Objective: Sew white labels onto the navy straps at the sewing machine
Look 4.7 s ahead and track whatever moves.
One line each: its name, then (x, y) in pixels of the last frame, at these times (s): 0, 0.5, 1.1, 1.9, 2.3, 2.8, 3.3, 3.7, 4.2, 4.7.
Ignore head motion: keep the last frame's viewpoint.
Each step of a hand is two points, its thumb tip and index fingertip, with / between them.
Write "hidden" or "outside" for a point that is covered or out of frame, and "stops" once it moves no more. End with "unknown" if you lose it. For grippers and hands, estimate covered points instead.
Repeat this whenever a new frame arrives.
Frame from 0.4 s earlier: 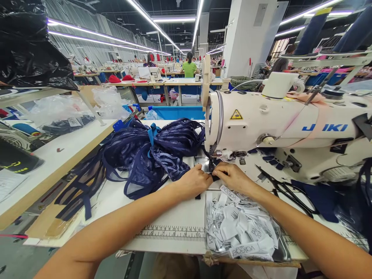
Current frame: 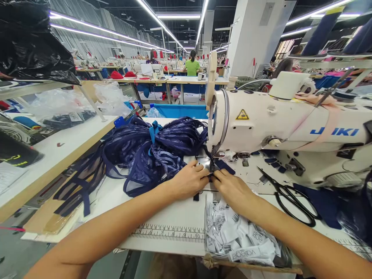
navy strap: (211, 175) (214, 169) (215, 167) (217, 166) (214, 165) (213, 166) (212, 166) (210, 166) (211, 166) (213, 164)
left hand: (206, 181)/(202, 183) (210, 182)/(212, 182) (212, 179)/(214, 179) (213, 174)/(214, 175) (202, 176)/(212, 172) (203, 178)/(211, 172) (208, 175)/(206, 176) (203, 175)/(204, 172) (204, 175)/(206, 171) (206, 176)/(212, 173)
right hand: (224, 186)/(216, 186) (229, 175)/(215, 171) (229, 173)/(215, 168) (226, 169)/(216, 165) (222, 177)/(214, 171) stops

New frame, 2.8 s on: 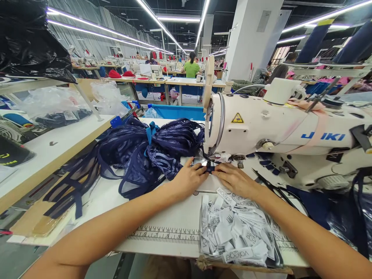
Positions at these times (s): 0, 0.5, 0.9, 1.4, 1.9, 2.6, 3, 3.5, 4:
navy strap: (209, 168) (208, 168) (206, 168) (207, 168) (209, 166) (209, 165) (207, 162) (204, 159) (204, 159)
left hand: (199, 180)/(207, 174) (203, 177)/(202, 178) (199, 177)/(201, 174) (200, 176)/(202, 173) (202, 178)/(208, 175) (200, 174)/(207, 171) (199, 171)/(199, 168) (197, 165)/(204, 161) (197, 165)/(204, 161)
right hand: (220, 177)/(210, 175) (219, 178)/(211, 176) (219, 178)/(210, 175) (218, 178)/(210, 175) (219, 178)/(210, 174) (216, 178)/(210, 170) (218, 169)/(214, 162) (229, 181)/(225, 185) (225, 179)/(222, 186)

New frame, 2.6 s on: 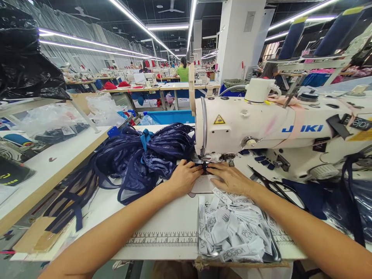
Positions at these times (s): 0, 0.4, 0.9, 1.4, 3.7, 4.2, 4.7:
left hand: (196, 176)/(203, 172) (194, 173)/(196, 171) (192, 168)/(200, 163) (193, 168)/(200, 163) (197, 163)/(198, 164) (193, 175)/(194, 173) (124, 192)/(139, 187)
right hand: (212, 178)/(206, 171) (213, 169)/(209, 164) (225, 180)/(222, 185) (221, 179)/(218, 186) unknown

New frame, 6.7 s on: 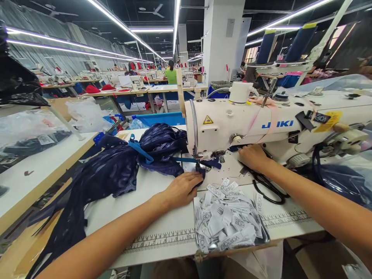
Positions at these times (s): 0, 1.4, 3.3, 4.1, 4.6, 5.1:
left hand: (194, 187)/(204, 182) (194, 193)/(202, 188) (189, 188)/(203, 184) (191, 189)/(202, 184) (199, 185)/(202, 181) (201, 188)/(199, 188)
right hand: (244, 155)/(242, 157) (216, 171)/(206, 170) (249, 146)/(241, 145) (253, 156)/(248, 157) (212, 178)/(213, 182) (212, 174)/(210, 176)

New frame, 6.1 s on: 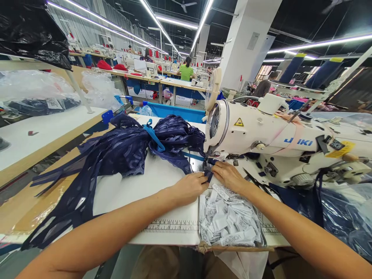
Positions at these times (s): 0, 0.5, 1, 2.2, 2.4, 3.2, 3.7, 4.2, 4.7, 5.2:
navy strap: (209, 175) (209, 174) (208, 172) (209, 172) (209, 172) (210, 167) (206, 165) stops
left hand: (201, 187)/(207, 189) (200, 187)/(206, 188) (199, 186)/(206, 186) (205, 182)/(209, 178) (206, 181)/(209, 177) (204, 177)/(209, 174) (198, 172)/(205, 172) (198, 178)/(204, 173) (196, 173)/(205, 172) (194, 169)/(204, 170)
right hand: (214, 171)/(214, 174) (214, 169)/(214, 175) (211, 170)/(212, 174) (220, 170)/(207, 168) (220, 171)/(208, 168) (218, 169)/(208, 165) (213, 172)/(206, 171) (214, 174)/(206, 172) (214, 173)/(206, 172) (213, 172)/(207, 169)

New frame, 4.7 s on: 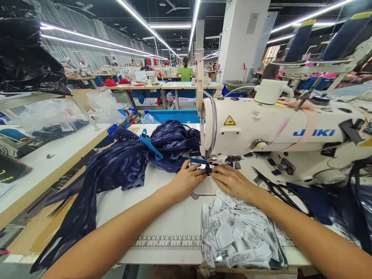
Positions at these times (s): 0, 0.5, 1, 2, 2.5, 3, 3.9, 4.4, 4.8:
navy strap: (208, 170) (208, 167) (203, 162) (205, 162) (204, 161) hidden hidden hidden hidden
tied bundle of navy garment pieces: (139, 153) (139, 153) (139, 153) (139, 153) (139, 153) (141, 159) (152, 167) (143, 164) (141, 148)
left hand: (198, 180)/(207, 177) (195, 175)/(206, 175) (198, 171)/(198, 171) (195, 167)/(202, 164) (197, 165)/(203, 163) (129, 172)/(137, 163) (146, 175)/(136, 165) (155, 205)/(160, 210) (173, 177)/(172, 180)

